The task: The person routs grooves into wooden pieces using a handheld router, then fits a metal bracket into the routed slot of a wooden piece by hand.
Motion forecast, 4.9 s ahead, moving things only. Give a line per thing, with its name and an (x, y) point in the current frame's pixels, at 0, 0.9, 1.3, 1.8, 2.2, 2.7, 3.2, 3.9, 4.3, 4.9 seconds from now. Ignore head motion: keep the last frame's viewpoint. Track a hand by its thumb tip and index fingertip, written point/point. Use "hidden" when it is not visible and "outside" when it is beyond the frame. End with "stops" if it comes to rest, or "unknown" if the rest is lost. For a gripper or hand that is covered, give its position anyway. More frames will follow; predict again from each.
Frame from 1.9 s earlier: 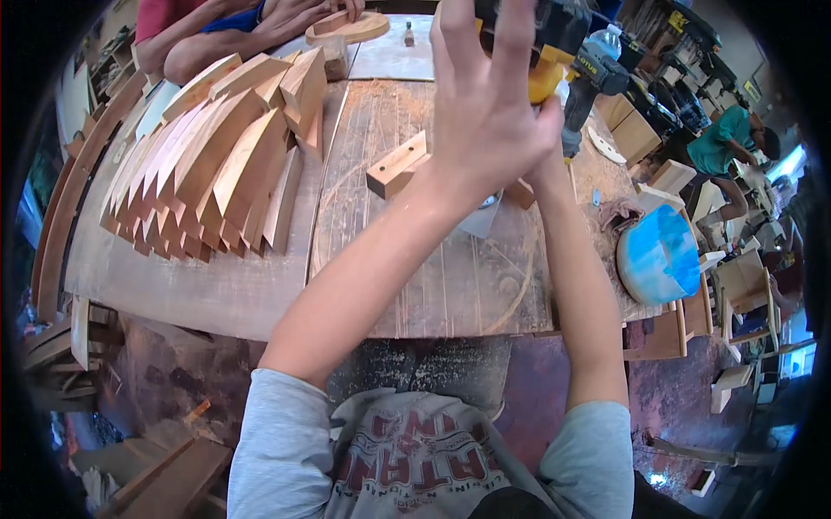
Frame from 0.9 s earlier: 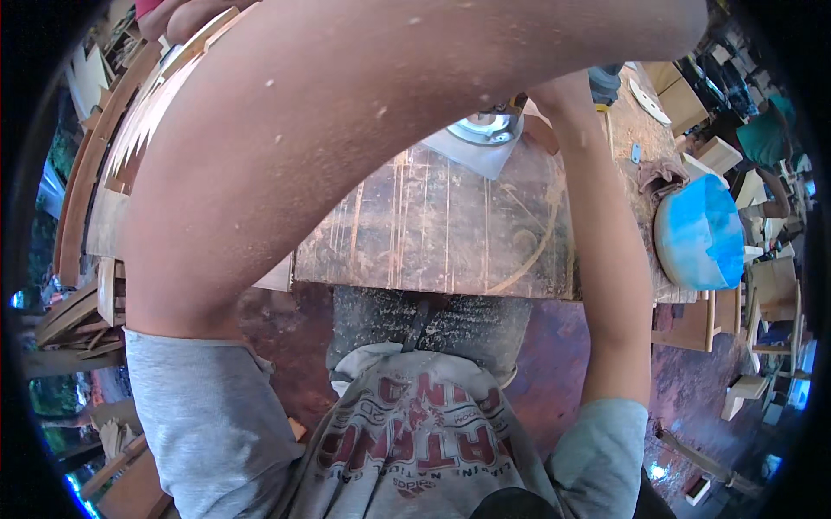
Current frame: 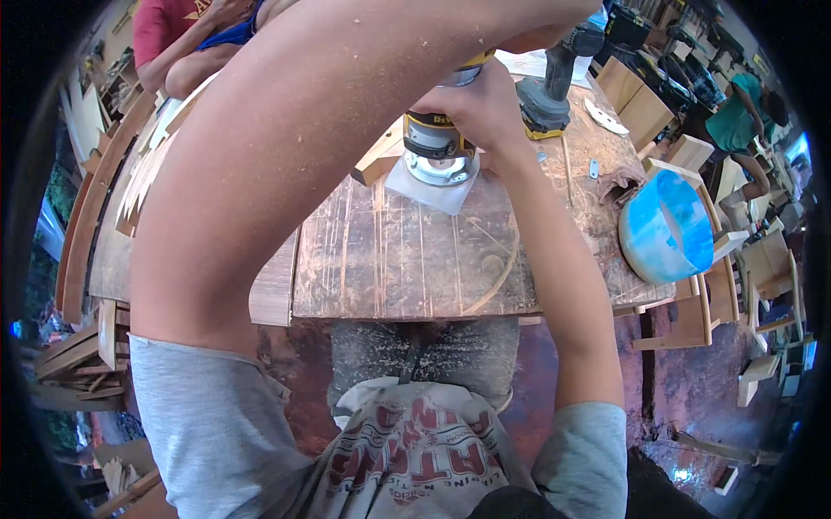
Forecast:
yellow and black handheld router: (444, 110) (456, 77) (454, 78) (447, 84) (441, 91) (438, 94) (438, 98) (438, 100) (435, 100) (433, 96)
left hand: (558, 37)/outside (380, 139)/(375, 123) (394, 149)/(388, 138) (389, 149)/(388, 139) (387, 148)/(385, 139) (384, 149)/(384, 140) (383, 149)/(382, 139) (378, 150)/(377, 139) stops
right hand: (410, 97)/(427, 64) (425, 93)/(435, 67) (433, 92)/(441, 62) (429, 89)/(435, 57) (421, 85)/(422, 61) (413, 74)/(412, 58) (406, 83)/(398, 70) (412, 98)/(385, 77) (420, 95)/(387, 67) (418, 92)/(388, 66)

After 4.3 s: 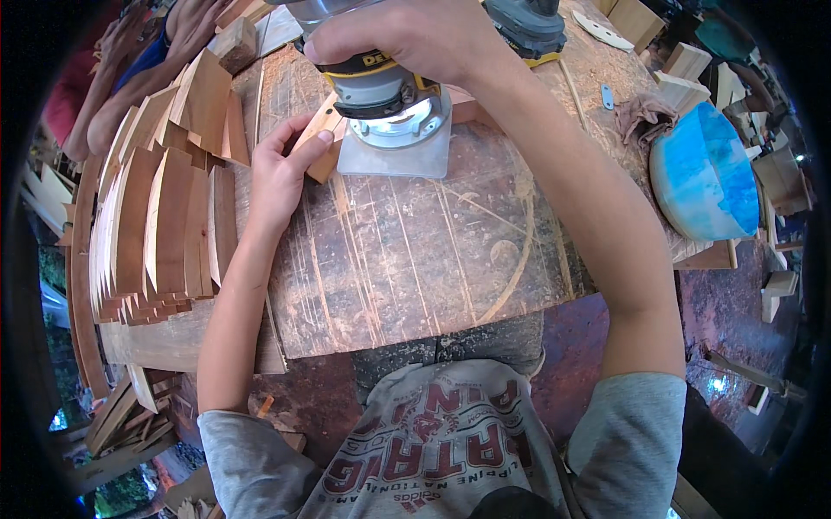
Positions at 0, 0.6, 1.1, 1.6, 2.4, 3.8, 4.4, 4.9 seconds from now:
right hand: (338, 53)/(283, 31) (335, 49)/(285, 28) (320, 46)/(339, 64) (313, 55)/(309, 61) (325, 49)/(293, 35) (307, 44)/(304, 11) (310, 39)/outside (314, 50)/(328, 22)

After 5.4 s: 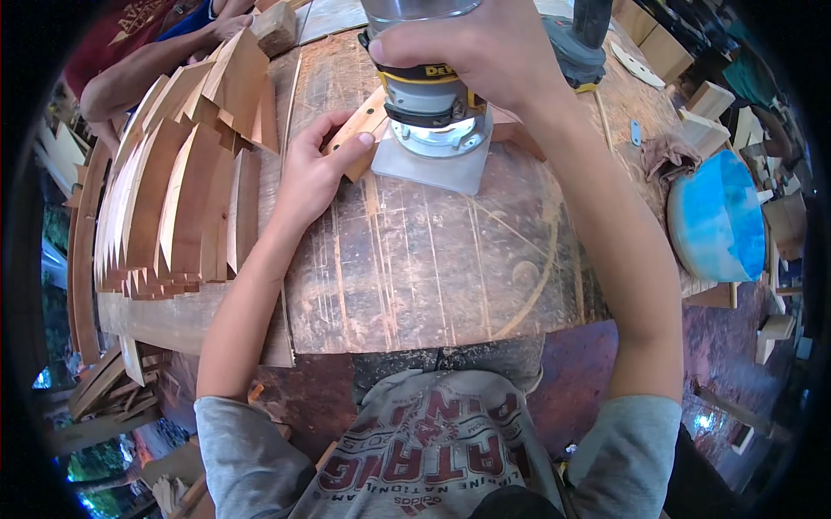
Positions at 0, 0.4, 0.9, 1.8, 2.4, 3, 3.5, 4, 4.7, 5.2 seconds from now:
yellow and black handheld router: (426, 52) (434, 34) (427, 0) outside outside (435, 8) outside outside outside outside
angle-cut wooden workpiece: (384, 129) (384, 129) (384, 129) (384, 129) (384, 129) (384, 129) (439, 126) (443, 140) (445, 153) (431, 158)
left hand: (369, 132)/(363, 115) (370, 133)/(365, 116) (373, 17)/outside unknown
right hand: (358, 54)/(378, 20) (385, 43)/outside (392, 40)/(397, 4) (402, 26)/outside (415, 20)/outside (387, 42)/(408, 4) unknown

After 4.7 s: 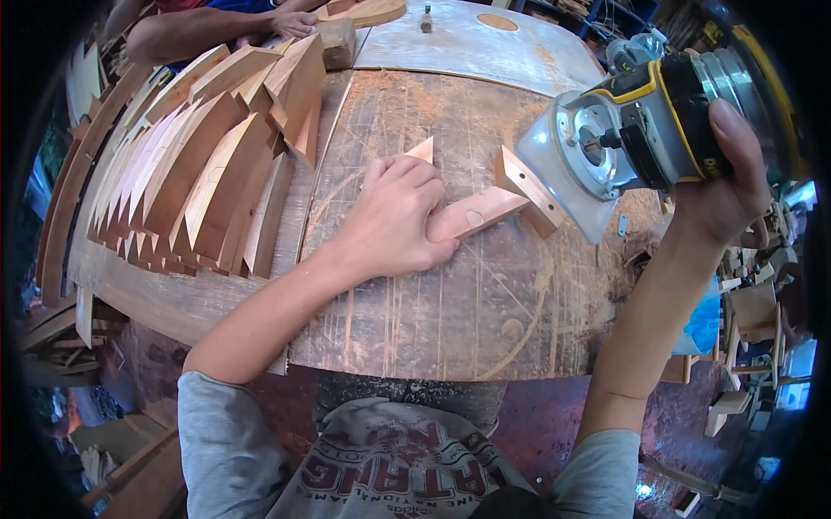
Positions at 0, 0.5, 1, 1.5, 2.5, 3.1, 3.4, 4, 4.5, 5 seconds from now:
yellow and black handheld router: (682, 123) (679, 121) (671, 122) (655, 112) (649, 117) (643, 116) (614, 103) (616, 110) (591, 124) (500, 129)
angle-cut wooden workpiece: (470, 215) (458, 219) (452, 224) (449, 227) (455, 213) (443, 214) (430, 214) (447, 209) (423, 214) (394, 223)
left hand: (445, 235)/(428, 211) (415, 214)/(425, 179) (416, 221)/(428, 185) (410, 215)/(428, 183) (423, 217)/(417, 185) (417, 220)/(418, 173) (409, 221)/(413, 175) (408, 214)/(416, 187) (403, 205)/(413, 186) (401, 199)/(414, 183)
right hand: (730, 120)/(705, 77) (728, 119)/(704, 75) (710, 109)/(693, 58) (675, 104)/(672, 37) (708, 106)/(687, 61) (684, 97)/(657, 40) (620, 100)/(618, 33) (626, 93)/(621, 33) (574, 123)/(581, 72) (464, 148)/(482, 90)

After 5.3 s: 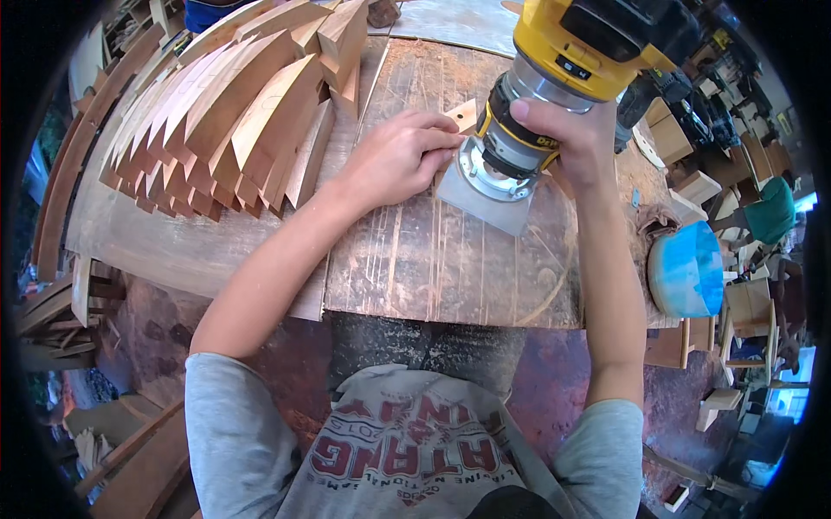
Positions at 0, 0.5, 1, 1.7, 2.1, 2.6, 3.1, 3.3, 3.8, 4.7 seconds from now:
yellow and black handheld router: (545, 93) (548, 90) (550, 80) (530, 94) (521, 128) (516, 146) (524, 126) (511, 138) (533, 97) (539, 117)
angle-cut wooden workpiece: (441, 166) (545, 176) stops
left hand: (447, 151)/(457, 137) (485, 67)/(476, 20) (575, 85)/outside (580, 80)/(590, 60) (582, 75)/(592, 52) (582, 78)/(590, 49) (573, 77)/(579, 43) (506, 55)/(501, 5) (436, 137)/(434, 113) (435, 139)/(434, 118)
right hand: (518, 101)/(526, 63) (511, 102)/(522, 57) (506, 100)/(518, 59) (492, 97)/(511, 54) (495, 104)/(503, 64) (499, 101)/(514, 57) (503, 100)/(517, 58) (493, 97)/(503, 61) (504, 96)/(512, 63) (514, 92)/(515, 47)

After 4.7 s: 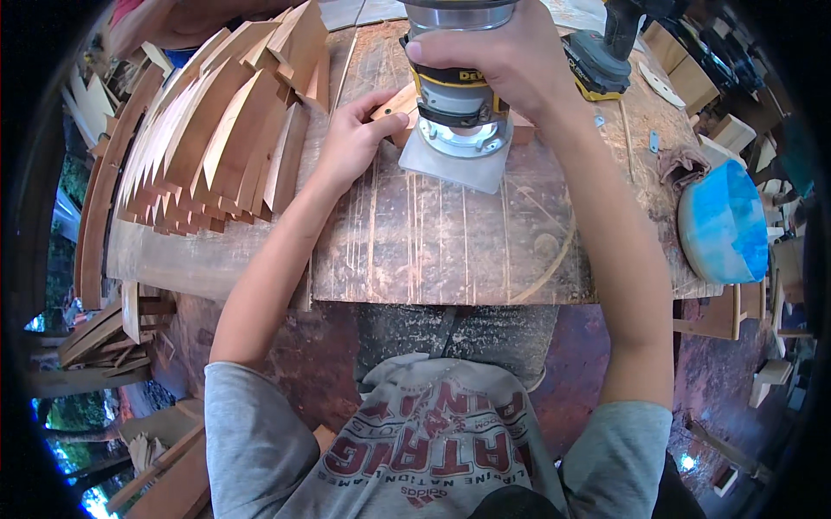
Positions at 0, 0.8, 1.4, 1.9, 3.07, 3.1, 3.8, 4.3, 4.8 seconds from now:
yellow and black handheld router: (461, 58) (461, 59) (460, 57) (458, 56) (454, 39) (456, 38) (451, 34) (461, 33) (466, 29)
right hand: (403, 41)/outside (419, 42)/(436, 22) (416, 41)/(429, 30) (418, 38)/(434, 30) (426, 38)/(436, 46) (425, 40)/(434, 46) (420, 33)/(403, 8) (419, 33)/outside (422, 40)/outside

